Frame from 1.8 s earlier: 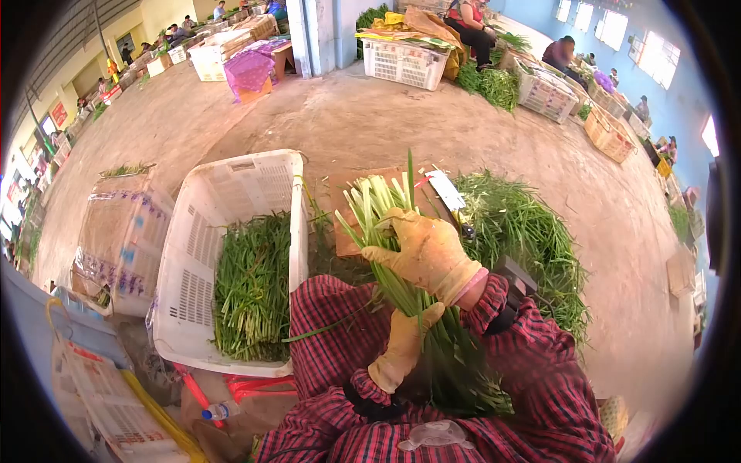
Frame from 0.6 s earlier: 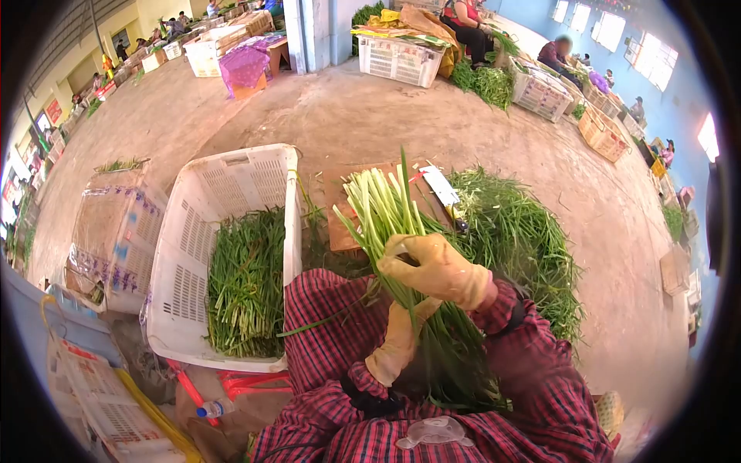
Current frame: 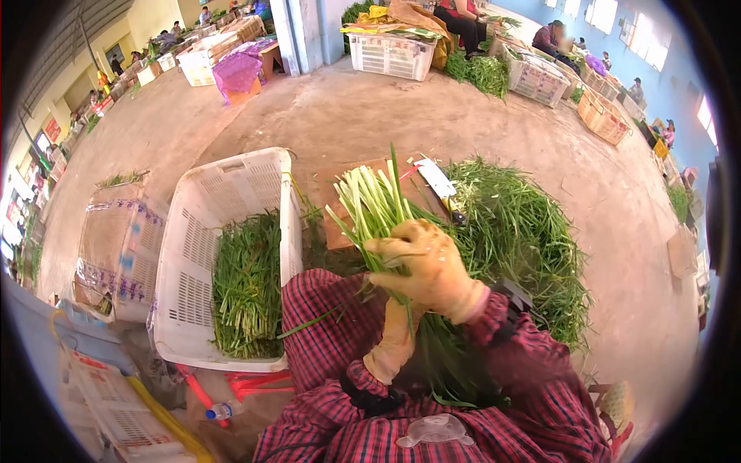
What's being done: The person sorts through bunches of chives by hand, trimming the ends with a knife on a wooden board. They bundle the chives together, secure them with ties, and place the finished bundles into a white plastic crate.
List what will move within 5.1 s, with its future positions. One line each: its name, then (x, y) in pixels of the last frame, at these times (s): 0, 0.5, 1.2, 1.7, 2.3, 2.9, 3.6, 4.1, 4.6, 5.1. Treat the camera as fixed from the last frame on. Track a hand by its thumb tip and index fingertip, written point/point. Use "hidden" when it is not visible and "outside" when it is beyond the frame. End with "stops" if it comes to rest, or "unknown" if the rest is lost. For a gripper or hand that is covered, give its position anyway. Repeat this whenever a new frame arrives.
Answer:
bunch of trimmed chives with pale stems: (411, 287) (405, 282) (391, 283) (378, 294) (382, 300) (345, 291) (330, 263) (346, 264) (337, 276) (325, 297)
left hand: (405, 293)/(410, 274) (414, 309)/(426, 287) (407, 323)/(418, 295) (384, 328)/(391, 285) (378, 326)/(379, 316) (329, 312)/(340, 306) (332, 286)/(341, 281) (371, 295)/(382, 275) (287, 265)/(278, 228) (246, 285)/(264, 248)
right hand: (380, 276)/(377, 248) (496, 236)/(490, 242) (458, 228)/(434, 228) (471, 230)/(450, 257) (478, 239)/(468, 232) (516, 168)/(519, 155) (420, 176)/(415, 178) (342, 256)/(336, 254) (329, 280)/(324, 243) (330, 274)/(333, 255)

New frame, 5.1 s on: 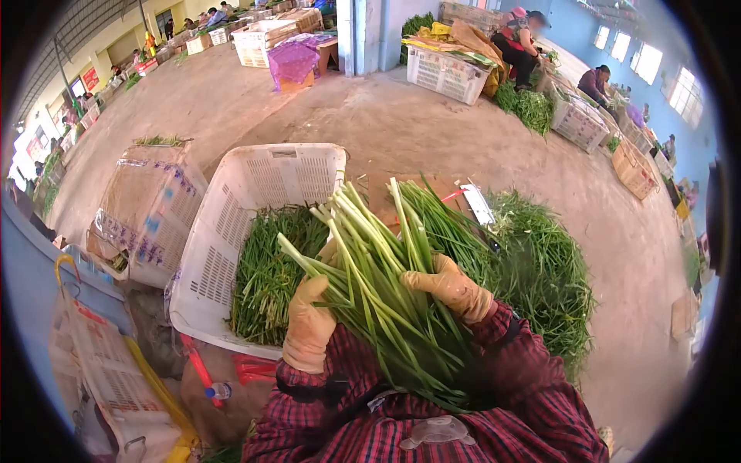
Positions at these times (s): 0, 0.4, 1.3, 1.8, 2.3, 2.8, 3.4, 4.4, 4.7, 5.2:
bunch of trimmed chives with pale stems: (391, 299) (376, 309) (371, 322) (369, 326) (375, 324) (375, 323) (382, 326) (393, 318) (390, 329) (410, 318)
left hand: (324, 276)/(339, 243) (339, 289)/(339, 258) (310, 291)/(335, 249) (329, 278)/(341, 247) (317, 299)/(335, 259) (312, 299)/(325, 258) (339, 279)/(352, 246) (349, 285)/(362, 245) (357, 288)/(364, 250) (338, 268)/(339, 249)
right hand: (400, 278)/(398, 261) (389, 290)/(386, 271) (381, 324)/(364, 306) (380, 301)/(393, 260) (392, 267)/(377, 259) (415, 254)/(408, 245) (448, 289)/(424, 292) (383, 262)/(363, 272) (379, 301)/(371, 284) (447, 307)/(433, 312)

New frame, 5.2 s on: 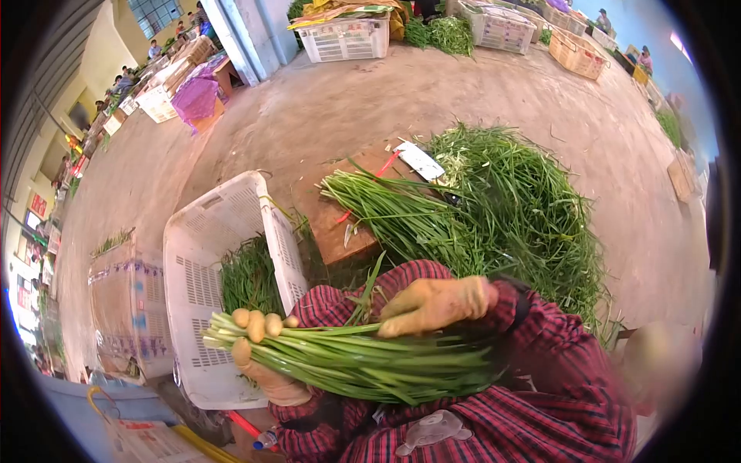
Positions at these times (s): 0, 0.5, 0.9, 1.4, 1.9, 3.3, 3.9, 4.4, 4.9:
bunch of trimmed chives with pale stems: (347, 359) (355, 316) (347, 307) (339, 298) (351, 310) (232, 181) (463, 237) (439, 314) (386, 338)
left hand: (249, 341)/(245, 320) (274, 284)/(276, 276) (272, 279)/(275, 267) (269, 277)/(273, 263) (272, 269)/(271, 260) (102, 212)/(105, 214) (340, 212)/(305, 180) (347, 303)/(345, 226) (316, 298)/(316, 275)
right hand: (386, 331)/(384, 329) (401, 188)/(405, 188) (404, 186)/(405, 193) (389, 184)/(391, 177) (350, 293)/(328, 266) (523, 219)/(528, 201) (422, 266)/(404, 188) (438, 343)/(400, 334) (416, 333)/(405, 297)

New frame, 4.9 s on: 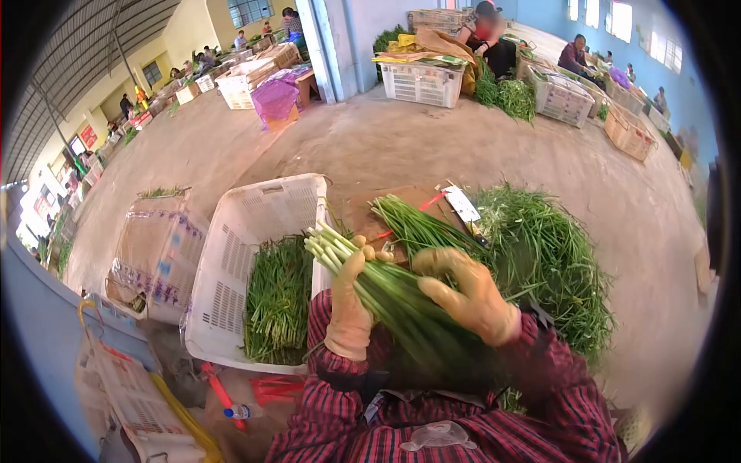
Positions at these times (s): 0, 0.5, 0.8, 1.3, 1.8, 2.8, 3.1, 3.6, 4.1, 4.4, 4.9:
bunch of trimmed chives with pale stems: (399, 303) (453, 246) (495, 175) (439, 166) (453, 134) (497, 229) (465, 224) (429, 228) stops
left hand: (359, 254)/(363, 241) (401, 237)/(398, 225) (402, 203)/(382, 194) (451, 200)/(450, 185) (465, 171)/(461, 159) (409, 204)/(418, 215) (392, 224)/(389, 226) (398, 238)/(397, 237) (412, 256)/(415, 253) (349, 245)/(351, 235) (259, 306)/(240, 305)
right hand: (425, 290)/(424, 265) (487, 228)/(458, 216) (495, 167)/(484, 164) (434, 178)/(448, 158) (458, 140)/(454, 135) (498, 237)/(496, 219) (455, 221)/(462, 219) (426, 226)/(438, 200) (424, 219)/(418, 219) (449, 259)/(447, 271) (481, 302)/(483, 291)

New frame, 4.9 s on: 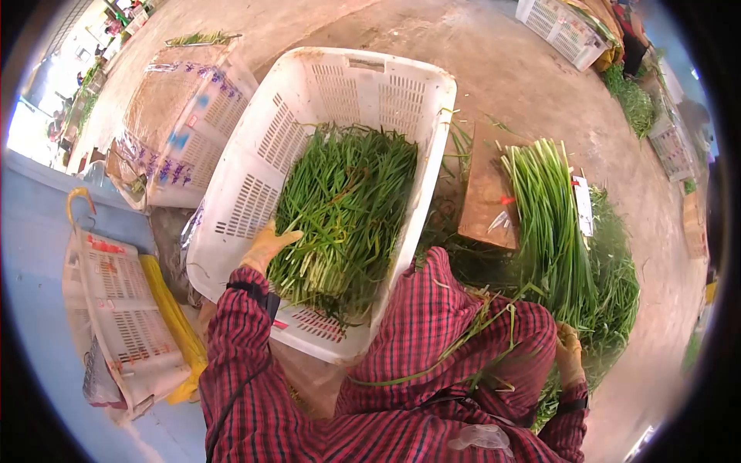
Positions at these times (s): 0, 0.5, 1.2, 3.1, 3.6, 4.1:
bunch of chives with yellowed leaves: (315, 214) (326, 211) (333, 215) (330, 199) (323, 196) (320, 198)
left hand: (301, 236)/(273, 218) (335, 246)/(312, 233) (317, 247)/(301, 237) (288, 243)/(312, 234) (298, 253)/(303, 221) (278, 252)/(292, 235)
right hand: (553, 338)/(558, 324) (551, 327)/(546, 321) (547, 325)/(551, 313) (327, 251)/(333, 254) (313, 227)/(314, 228) (315, 247)/(337, 246)

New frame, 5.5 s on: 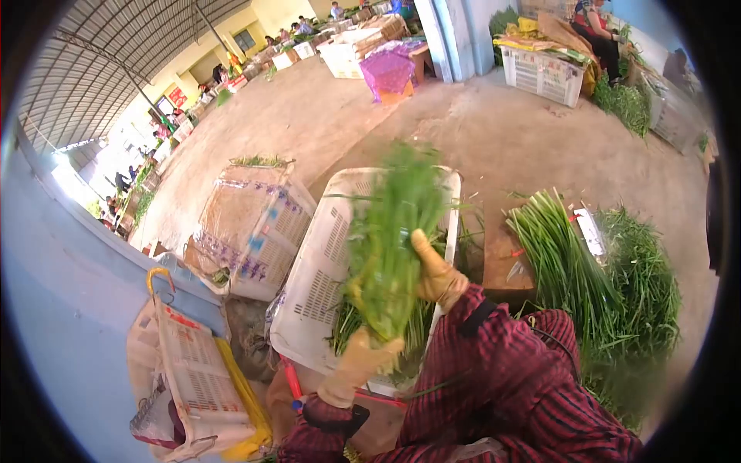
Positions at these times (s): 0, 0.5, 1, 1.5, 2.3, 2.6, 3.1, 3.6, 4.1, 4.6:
bunch of chives with yellowed leaves: (394, 249) (564, 175) (581, 326) (573, 326) (565, 214) (559, 218) (549, 224) stops
broad-bladed knife: (592, 237) (592, 237) (592, 237) (592, 237) (593, 247) (597, 239) (637, 242) (599, 230) (592, 225) (597, 221)
left hand: (395, 335)/(393, 327) (549, 330)/(544, 299) (592, 306)/(586, 267) (581, 300)/(579, 312) (581, 225)/(574, 210) (576, 232)/(570, 214) (569, 236)/(568, 221) (569, 234)/(571, 223) (569, 237)/(572, 226) (570, 240)/(570, 227)
right hand: (411, 237)/(377, 242) (573, 218)/(554, 212) (557, 331)/(559, 329) (550, 347)/(552, 340) (596, 260)/(602, 261) (603, 257)/(610, 248) (626, 249)/(632, 247) (608, 257)/(611, 258) (598, 248)/(600, 245) (603, 241)/(605, 241)

